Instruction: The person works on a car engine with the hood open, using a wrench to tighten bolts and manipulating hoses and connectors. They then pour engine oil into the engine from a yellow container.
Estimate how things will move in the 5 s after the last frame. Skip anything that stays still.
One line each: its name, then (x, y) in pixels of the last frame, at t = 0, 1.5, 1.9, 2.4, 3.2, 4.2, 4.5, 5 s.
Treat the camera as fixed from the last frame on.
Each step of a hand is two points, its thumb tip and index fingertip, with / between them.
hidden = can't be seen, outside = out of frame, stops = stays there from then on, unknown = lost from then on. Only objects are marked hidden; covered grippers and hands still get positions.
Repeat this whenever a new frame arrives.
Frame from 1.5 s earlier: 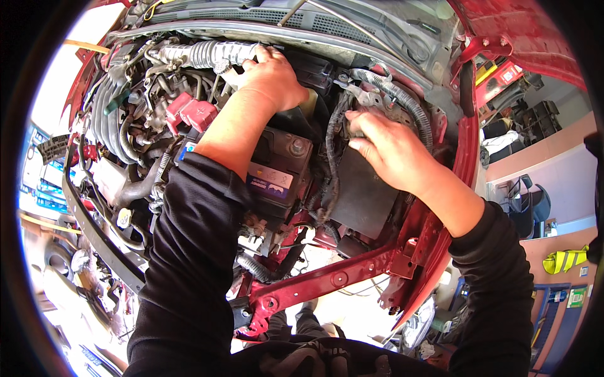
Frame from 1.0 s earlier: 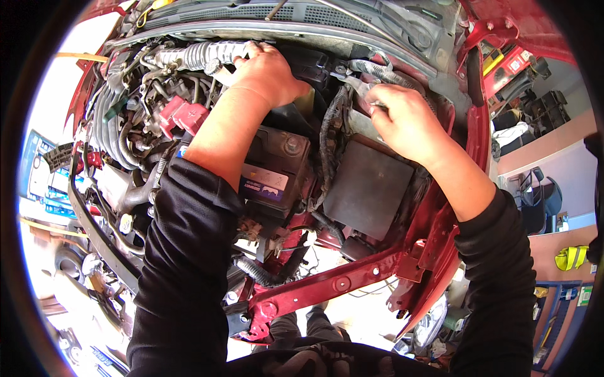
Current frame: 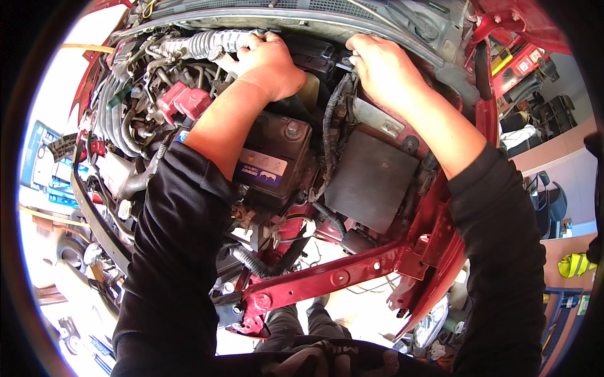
left hand: (296, 75)/(266, 35) (307, 71)/(275, 41) (307, 70)/(267, 33) (304, 72)/(268, 33) (304, 75)/(267, 33) (258, 59)/(240, 58) (194, 61)/(200, 48) (240, 62)/(256, 35)
right hand: (357, 55)/(353, 46) (350, 48)/(361, 46) (347, 49)/(359, 46) (347, 48)/(357, 47) (341, 52)/(350, 48) (343, 56)/(349, 44) (309, 75)/(318, 35) (285, 89)/(314, 36)

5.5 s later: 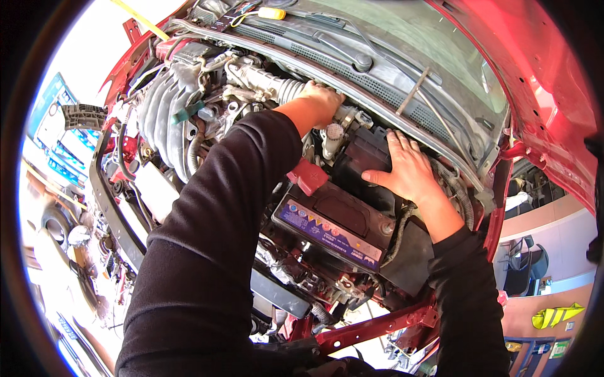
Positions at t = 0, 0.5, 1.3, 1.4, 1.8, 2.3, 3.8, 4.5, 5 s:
left hand: (318, 125)/(335, 102) (315, 125)/(333, 99) (330, 130)/(344, 99) (334, 131)/(350, 101) (318, 117)/(332, 113) outside (395, 184)/(395, 155) (403, 178)/(402, 157) (403, 178)/(402, 157)
right hand: (365, 177)/(394, 129) (362, 178)/(391, 129) (361, 176)/(391, 128) (362, 175)/(390, 128) (359, 172)/(390, 127) (374, 166)/(386, 130) (444, 181)/(441, 175) (418, 161)/(420, 159) (415, 158)/(420, 160)

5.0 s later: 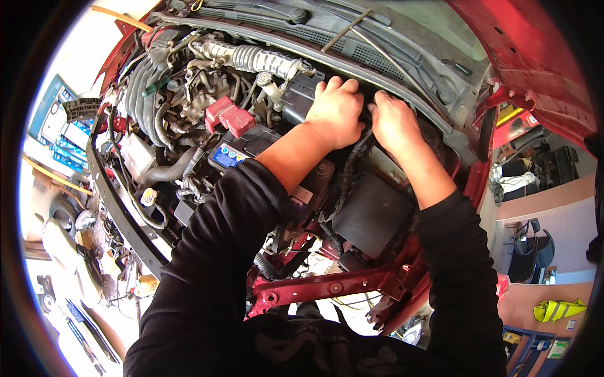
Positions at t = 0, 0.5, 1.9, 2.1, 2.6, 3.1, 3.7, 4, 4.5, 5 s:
metal T-handle socket wrench: (387, 57) (387, 57) (416, 54) (414, 51) (411, 52) (410, 53) (411, 53) (410, 53) (409, 52) (414, 50)
right hand: (371, 104)/(379, 107) (398, 74)/(407, 73) (407, 54)/(409, 48) (406, 48)/(404, 42) (397, 46)/(411, 46) (401, 37)/(410, 40) (411, 30)/(416, 30) (410, 25)/(408, 28) (416, 11)/(428, 13) outside

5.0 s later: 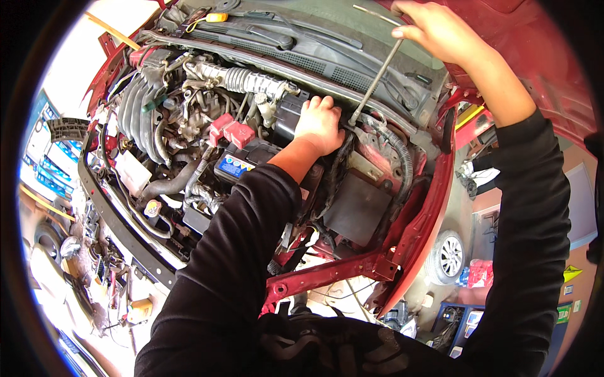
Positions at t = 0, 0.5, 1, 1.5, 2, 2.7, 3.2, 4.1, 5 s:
metal T-handle socket wrench: (382, 70) (380, 70) (381, 71) (393, 83) (373, 73) (388, 85) (396, 90) (380, 73) (381, 83)
right hand: (397, 28)/(400, 13) (418, 38)/(396, 25) (394, 33)/(407, 27) (414, 31)/(427, 47) (380, 19)/(384, 22) (421, 32)/(429, 44) (426, 53)/(435, 58) (392, 23)/(393, 25) (403, 24)/(417, 40)

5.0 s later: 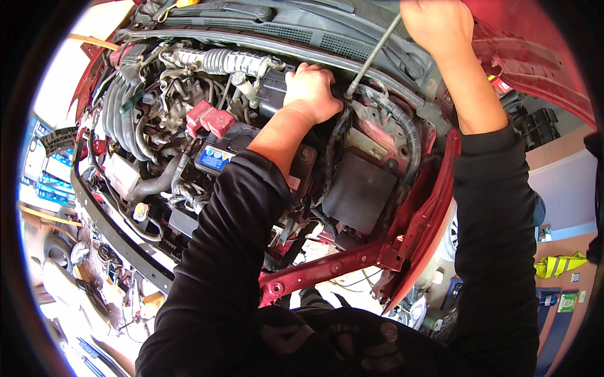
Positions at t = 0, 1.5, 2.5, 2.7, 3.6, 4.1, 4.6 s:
metal T-handle socket wrench: (378, 48) (426, 70) (212, 342) (164, 375) outside outside hidden
left hand: (335, 102)/(330, 85) (334, 102)/(328, 83) (244, 375)/(248, 367) outside outside outside outside
right hand: outside (460, 10)/(476, 10) (332, 226)/(305, 184) (245, 288)/(221, 260) (176, 370)/(167, 361) (193, 359)/(184, 351) (326, 353)/(330, 347)

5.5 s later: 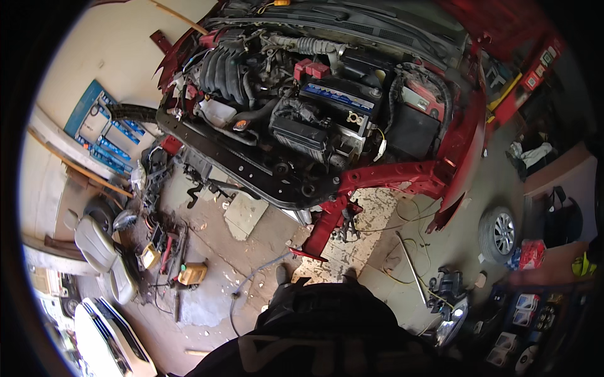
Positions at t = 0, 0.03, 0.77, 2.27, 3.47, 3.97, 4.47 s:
left hand: (254, 317)/(254, 318) (252, 316)/(252, 317) (262, 292)/(264, 293) (253, 295)/(264, 297) (242, 303)/(243, 306) (235, 301)/(235, 305) (242, 297)/(241, 300)
right hand: (382, 307)/(379, 304) (379, 307)/(377, 304) (362, 301)/(357, 298) (373, 306)/(369, 308) (365, 303)/(367, 302) (360, 309)/(363, 309) (361, 326)/(364, 326)

